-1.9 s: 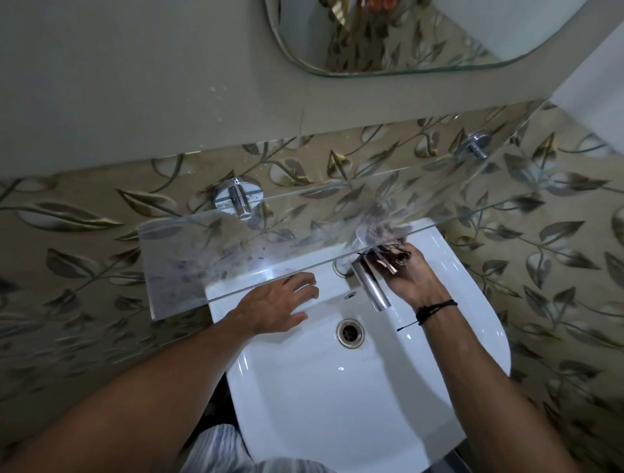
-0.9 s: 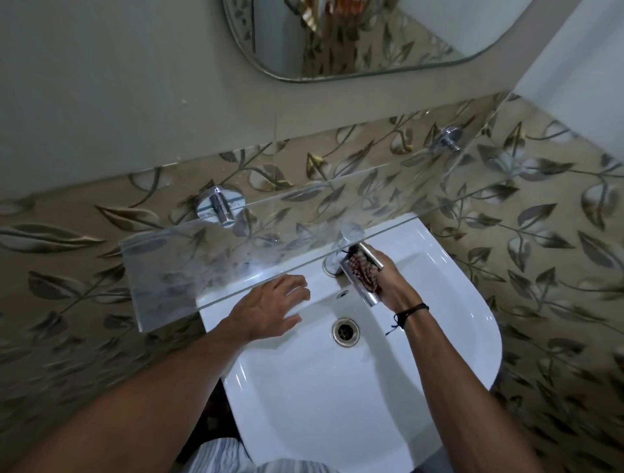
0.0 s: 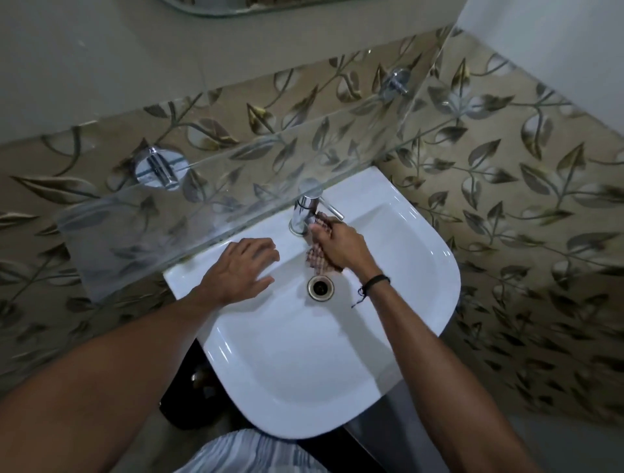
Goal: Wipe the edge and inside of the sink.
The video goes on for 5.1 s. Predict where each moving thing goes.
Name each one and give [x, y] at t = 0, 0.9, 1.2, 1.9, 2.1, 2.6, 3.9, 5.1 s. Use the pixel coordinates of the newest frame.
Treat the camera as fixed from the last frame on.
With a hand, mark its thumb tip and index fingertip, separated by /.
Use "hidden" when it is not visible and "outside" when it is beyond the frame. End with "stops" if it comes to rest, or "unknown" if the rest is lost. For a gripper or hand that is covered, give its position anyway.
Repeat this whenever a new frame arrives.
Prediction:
red and white checkered cloth: [320, 249] [321, 260] [333, 264] [367, 224] [355, 231] [362, 225] [345, 285] [305, 265]
left hand: [270, 280]/[273, 260] [269, 280]/[273, 259] [270, 279]/[273, 259] [276, 270]/[272, 260] [275, 268]/[272, 259] [271, 264]/[272, 259] [268, 265]/[272, 260] [263, 261]/[271, 259]
right hand: [309, 225]/[315, 231] [340, 227]/[328, 240] [350, 240]/[328, 251] [390, 223]/[383, 218] [345, 233]/[360, 225] [360, 224]/[372, 214] [341, 292]/[351, 282] [317, 264]/[308, 262]

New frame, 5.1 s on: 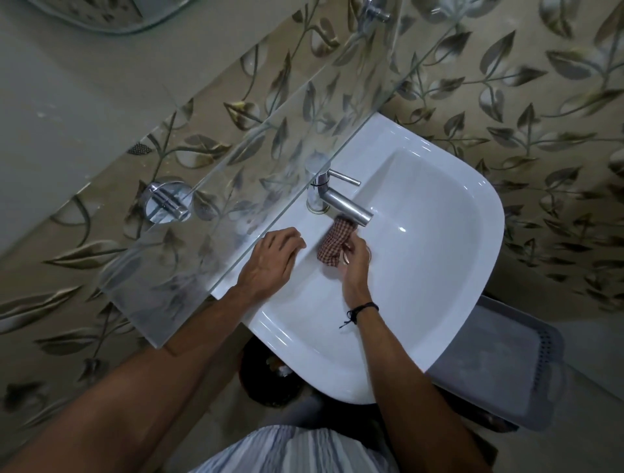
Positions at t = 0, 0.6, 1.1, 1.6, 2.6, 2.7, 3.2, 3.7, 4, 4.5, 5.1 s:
red and white checkered cloth: [335, 241] [334, 231] [299, 289] [294, 301] [339, 305] [326, 286] [342, 295] [350, 286] [323, 297] [325, 297] [340, 308]
right hand: [347, 236]/[338, 237] [331, 225]/[336, 224] [294, 300]/[293, 298] [279, 312]/[291, 334] [340, 317]/[342, 289] [316, 298]/[327, 272] [329, 300]/[337, 273] [339, 291]/[344, 266] [312, 304]/[314, 286] [309, 301]/[315, 280] [323, 315]/[329, 290]

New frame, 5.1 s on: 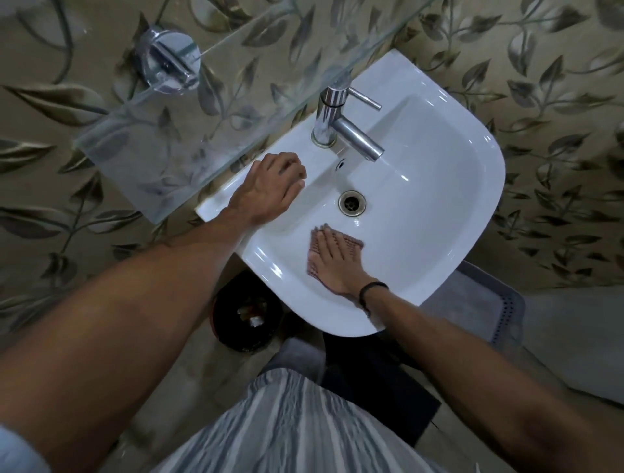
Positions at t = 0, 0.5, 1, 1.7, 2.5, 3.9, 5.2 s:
red and white checkered cloth: [331, 251] [345, 261] [298, 272] [306, 238] [350, 267] [387, 225] [384, 201]
left hand: [298, 181]/[298, 178] [298, 180]/[298, 177] [295, 177]/[296, 174] [300, 180]/[300, 177] [315, 198]/[308, 184] [325, 188]/[317, 165] [325, 186]/[316, 164]
right hand: [314, 254]/[321, 233] [329, 262]/[331, 241] [293, 268]/[288, 245] [299, 242]/[303, 223] [338, 275]/[333, 251] [373, 242]/[374, 216] [379, 214]/[368, 190]

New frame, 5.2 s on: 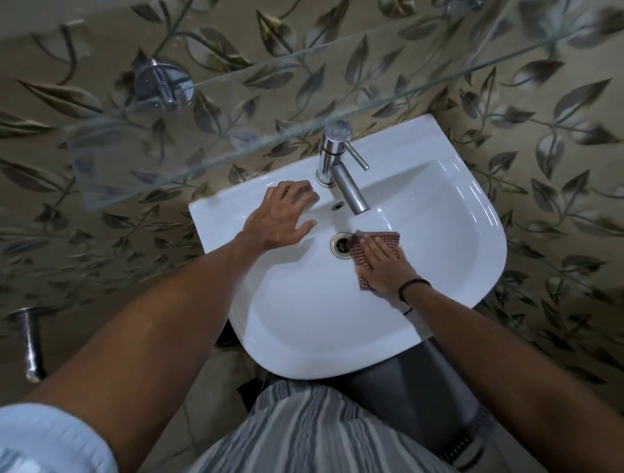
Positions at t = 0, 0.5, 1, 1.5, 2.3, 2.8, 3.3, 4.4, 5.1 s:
red and white checkered cloth: [373, 255] [350, 259] [371, 233] [403, 214] [419, 201] [431, 201] [444, 248] [349, 316] [387, 273]
right hand: [361, 265]/[364, 239] [343, 275]/[340, 259] [359, 246]/[363, 226] [389, 235]/[391, 209] [411, 226]/[409, 195] [432, 228]/[426, 201] [433, 271]/[438, 249] [341, 333]/[332, 315] [376, 285]/[377, 260]

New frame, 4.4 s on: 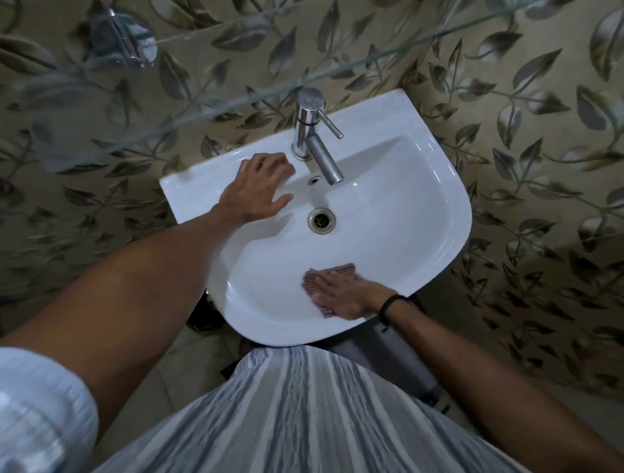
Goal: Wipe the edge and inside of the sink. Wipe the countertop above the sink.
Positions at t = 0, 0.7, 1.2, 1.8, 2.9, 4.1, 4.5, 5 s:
red and white checkered cloth: [328, 286] [363, 245] [302, 285] [316, 223] [422, 171] [368, 143] [324, 112] [331, 123]
right hand: [320, 301]/[311, 286] [353, 256]/[354, 233] [296, 296]/[295, 274] [309, 252]/[304, 236] [420, 194]/[409, 168] [372, 137]/[368, 109] [312, 127]/[300, 96] [311, 134]/[314, 110]

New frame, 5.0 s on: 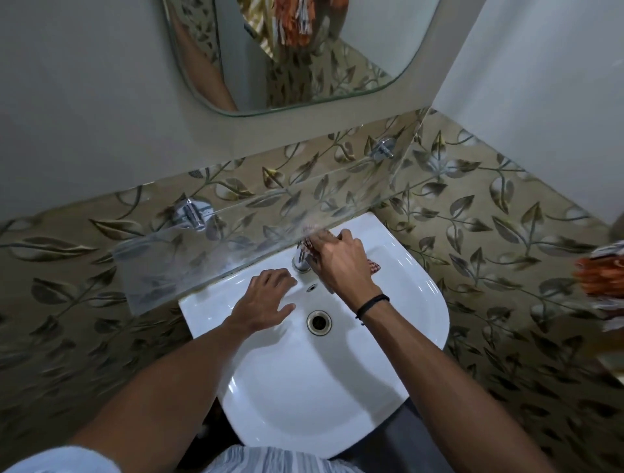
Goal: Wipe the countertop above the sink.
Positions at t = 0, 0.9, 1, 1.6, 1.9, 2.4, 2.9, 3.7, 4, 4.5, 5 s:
red and white checkered cloth: [330, 249] [389, 265] [403, 244] [365, 178] [365, 173] [363, 165] [373, 164] [383, 159] [385, 162] [383, 161] [402, 168]
left hand: [293, 307]/[292, 285] [299, 309]/[298, 286] [302, 311]/[305, 291] [341, 274]/[344, 265] [311, 228]/[299, 193] [324, 211]/[308, 176] [326, 216]/[308, 182] [327, 218]/[311, 183] stops
right hand: [315, 257]/[315, 240] [398, 267]/[393, 257] [414, 244]/[408, 230] [364, 190]/[353, 180] [367, 174]/[354, 170] [362, 169]/[351, 158] [377, 167]/[365, 156] [377, 164]/[378, 159] [383, 167]/[382, 165] [383, 164]/[380, 155] [396, 173]/[398, 166]

